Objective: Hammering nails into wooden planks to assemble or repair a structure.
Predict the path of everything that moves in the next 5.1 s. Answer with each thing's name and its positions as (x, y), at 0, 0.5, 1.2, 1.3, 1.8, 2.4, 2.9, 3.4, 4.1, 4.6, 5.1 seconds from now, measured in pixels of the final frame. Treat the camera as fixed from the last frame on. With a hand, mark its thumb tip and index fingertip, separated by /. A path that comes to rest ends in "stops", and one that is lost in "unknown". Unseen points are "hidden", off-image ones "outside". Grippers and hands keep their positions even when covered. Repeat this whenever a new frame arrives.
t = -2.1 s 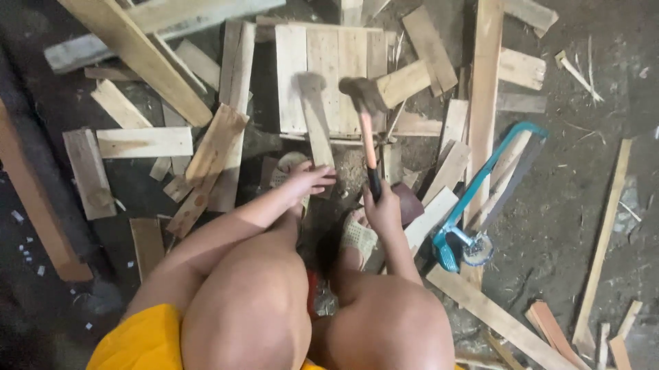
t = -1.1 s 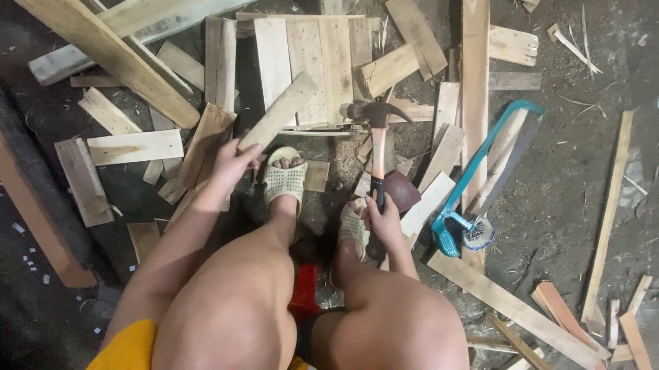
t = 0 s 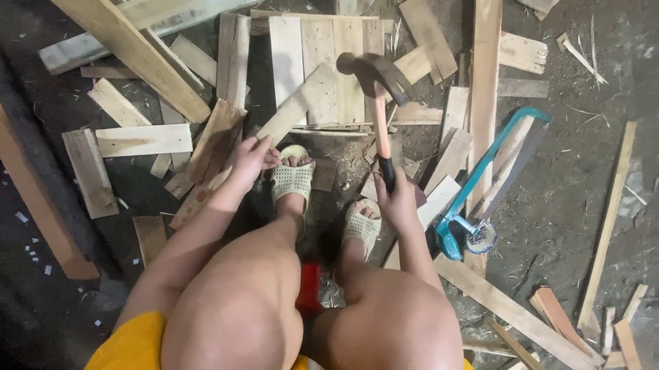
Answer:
claw hammer with orange and black handle: (380, 118) (379, 117) (367, 115) (346, 118) (371, 112) (359, 117) (365, 111) (350, 109) (341, 105) (331, 110) (337, 113)
left hand: (272, 136)/(272, 145) (256, 126)/(269, 138) (234, 112)/(256, 125) (236, 108)/(251, 118) (253, 117)/(254, 122) (298, 143)/(298, 141) (302, 144)/(303, 143) (308, 147)/(306, 146) (307, 149)/(306, 151) (311, 151)/(307, 151) (313, 154)/(313, 157)
right hand: (374, 177)/(383, 179) (368, 174)/(377, 169) (362, 173)/(369, 167) (354, 171)/(362, 167) (368, 174)/(377, 168) (362, 178)/(371, 170) (363, 172)/(373, 166) (355, 168)/(365, 160) (349, 164)/(360, 162) (343, 165)/(355, 164) (346, 169)/(356, 158)

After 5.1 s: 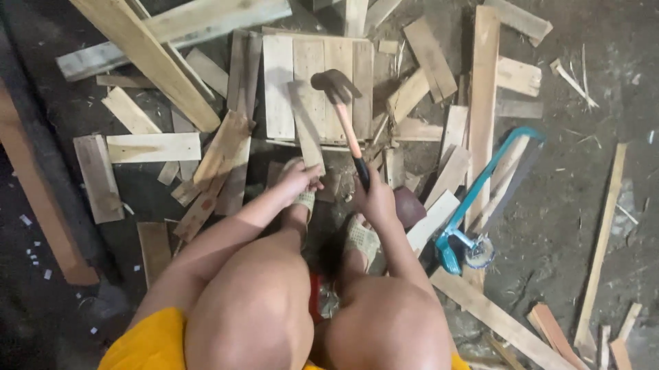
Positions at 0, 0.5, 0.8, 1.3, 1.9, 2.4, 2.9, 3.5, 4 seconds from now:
claw hammer with orange and black handle: (347, 126) (350, 128) (347, 143) (371, 135) (350, 133) (362, 137) (372, 136) (373, 138) (396, 137)
right hand: (353, 180)/(364, 170) (355, 182)/(363, 173) (352, 186)/(360, 179) (360, 181)/(366, 179) (351, 184)/(358, 178) (357, 182)/(364, 179) (366, 186)/(371, 186) (364, 191)/(371, 187) (379, 188)/(384, 190)

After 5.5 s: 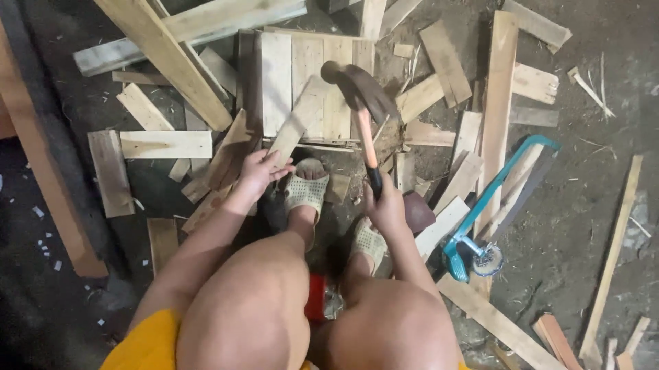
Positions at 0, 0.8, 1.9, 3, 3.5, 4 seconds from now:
claw hammer with orange and black handle: (366, 128) (350, 130) (427, 207) (424, 205) (421, 209) (431, 211)
short pale wooden slat: (295, 122) (293, 122) (294, 133) (298, 128) (308, 127) (315, 128)
left hand: (279, 150)/(282, 152) (287, 156)/(289, 159) (281, 157)/(289, 177) (287, 161)/(263, 146) (294, 159)/(276, 139) (302, 160)/(287, 139)
right hand: (364, 185)/(372, 177) (359, 183)/(367, 182) (403, 227)/(404, 236) (399, 228)/(402, 237) (399, 229)/(397, 236) (412, 227)/(408, 234)

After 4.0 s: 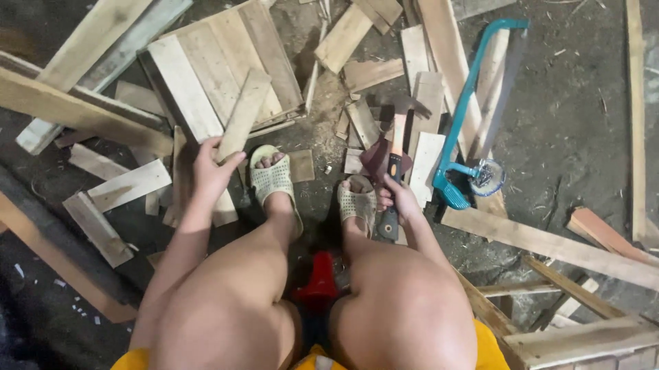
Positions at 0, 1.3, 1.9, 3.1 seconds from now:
claw hammer with orange and black handle: (396, 152) (292, 114) (287, 105) (374, 105)
short pale wooden slat: (243, 116) (244, 120) (243, 111) (217, 104)
left hand: (243, 153)/(222, 139) (241, 152)/(238, 152) (249, 151)/(246, 152) (198, 153)/(200, 144)
right hand: (383, 175)/(382, 183) (314, 161)/(321, 157) (314, 154)/(321, 153) (355, 141)/(367, 129)

